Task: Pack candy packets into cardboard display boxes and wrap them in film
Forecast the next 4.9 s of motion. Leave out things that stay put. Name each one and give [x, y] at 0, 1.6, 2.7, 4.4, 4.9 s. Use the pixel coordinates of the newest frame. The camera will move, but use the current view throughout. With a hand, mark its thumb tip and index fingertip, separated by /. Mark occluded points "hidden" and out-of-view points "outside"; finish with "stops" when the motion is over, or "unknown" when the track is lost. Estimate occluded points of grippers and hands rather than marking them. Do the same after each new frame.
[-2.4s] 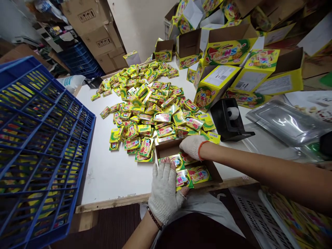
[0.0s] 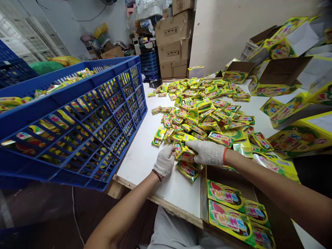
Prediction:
stack of yellow candy packets: [186, 155] [163, 171] [250, 188] [224, 176] [219, 173]
left hand: [175, 153]/[177, 150] [148, 156]/[152, 154] [271, 246]/[241, 202] [229, 202]/[227, 181] [190, 161]/[187, 156]
right hand: [195, 156]/[189, 150] [173, 185]/[159, 157] [274, 196]/[237, 171] unknown

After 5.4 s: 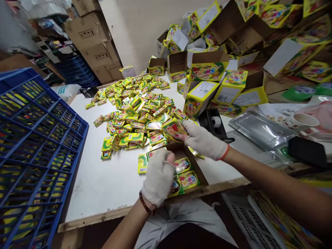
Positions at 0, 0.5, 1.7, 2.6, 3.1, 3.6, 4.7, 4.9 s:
small bunch of candy packets: [170, 163] [192, 181] [188, 182] stops
small bunch of candy packets: [175, 129] [185, 138] [183, 166] [179, 161] [180, 167] [180, 167] hidden hidden
stack of yellow candy packets: hidden hidden hidden hidden hidden [142, 163] [160, 157] [160, 156]
left hand: [175, 154]/[177, 157] [188, 171]/[186, 167] [170, 175]/[167, 160] [171, 175]/[167, 160] [147, 165]/[140, 157] [139, 160]/[140, 155] [153, 159]/[158, 146] [166, 160]/[156, 148]
right hand: [177, 136]/[175, 134] [186, 140]/[184, 139] [175, 153]/[174, 154] [176, 160]/[172, 157] [177, 157]/[172, 153] [170, 150]/[169, 141] [160, 145]/[159, 139] [160, 146]/[157, 143]

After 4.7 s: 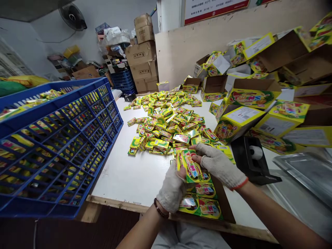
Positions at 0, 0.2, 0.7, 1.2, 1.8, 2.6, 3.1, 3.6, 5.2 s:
stack of yellow candy packets: [191, 166] [190, 165] [213, 186] [211, 200] [205, 206] [212, 206] stops
stack of yellow candy packets: hidden hidden hidden hidden hidden [161, 138] [210, 180] [202, 188] [210, 188]
stack of yellow candy packets: hidden hidden hidden hidden hidden hidden hidden [184, 139] [200, 166]
left hand: [186, 165]/[188, 156] [196, 171]/[185, 157] [202, 224]/[192, 182] [199, 220]/[191, 183] [200, 222]/[191, 185] [161, 140]/[162, 140] [193, 191]/[189, 170] [179, 145]/[184, 142] unknown
right hand: [191, 156]/[189, 151] [192, 156]/[187, 154] [208, 184]/[201, 176] [203, 196]/[197, 192] [210, 207]/[200, 195] [203, 167]/[199, 170] [214, 176]/[208, 176] [202, 183]/[194, 176] [201, 164]/[197, 169]

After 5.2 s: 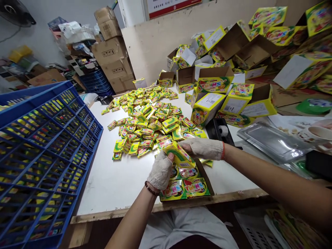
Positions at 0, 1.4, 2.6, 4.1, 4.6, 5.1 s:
stack of yellow candy packets: [178, 155] [183, 163] [185, 160] hidden hidden hidden
right hand: [178, 153]/[177, 158] [186, 156]/[184, 158] [195, 152]/[194, 153] unknown

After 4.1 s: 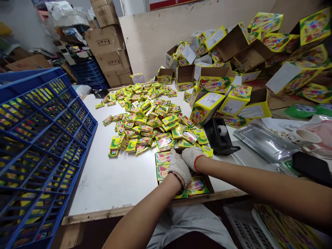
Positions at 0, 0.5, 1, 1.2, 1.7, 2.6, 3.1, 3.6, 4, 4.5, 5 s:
yellow-green candy packets with barcode: hidden hidden hidden hidden hidden [168, 151] [170, 152] [179, 143] [177, 146] [194, 168] [193, 169]
small bunch of candy packets: hidden hidden hidden hidden [186, 132] [188, 163] [186, 167] [185, 165] [188, 169] hidden hidden
yellow candy packet: hidden hidden hidden hidden hidden hidden hidden hidden hidden [195, 146] [185, 154]
left hand: [191, 170]/[189, 159] [197, 168]/[193, 157] [197, 170]/[193, 160] [197, 160]/[193, 159] [164, 137]/[162, 136] [164, 154]/[166, 151] [169, 155]/[168, 152] [179, 147]/[176, 143] [176, 148]/[175, 145] [189, 161]/[187, 163] [194, 182]/[188, 177]

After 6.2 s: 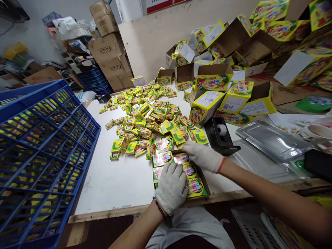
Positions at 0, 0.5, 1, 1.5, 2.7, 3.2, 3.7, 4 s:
yellow candy packet: hidden [198, 152] [208, 153] [196, 181] [189, 187] [190, 188] stops
small bunch of candy packets: hidden hidden [165, 143] [162, 145] [174, 162] [175, 161] [183, 161] [184, 169]
left hand: [187, 182]/[187, 177] [180, 149]/[177, 152] [161, 152]/[158, 153] [154, 144]/[158, 144] [164, 161]/[167, 159] [167, 161]/[167, 157] [157, 146]/[159, 145] [149, 153]/[147, 154]
right hand: [190, 152]/[183, 153] [201, 160]/[198, 151] [209, 151]/[210, 156] [200, 174]/[197, 176] [199, 188]/[183, 176] [201, 187]/[188, 179] [186, 159]/[183, 157] [187, 166]/[187, 166]

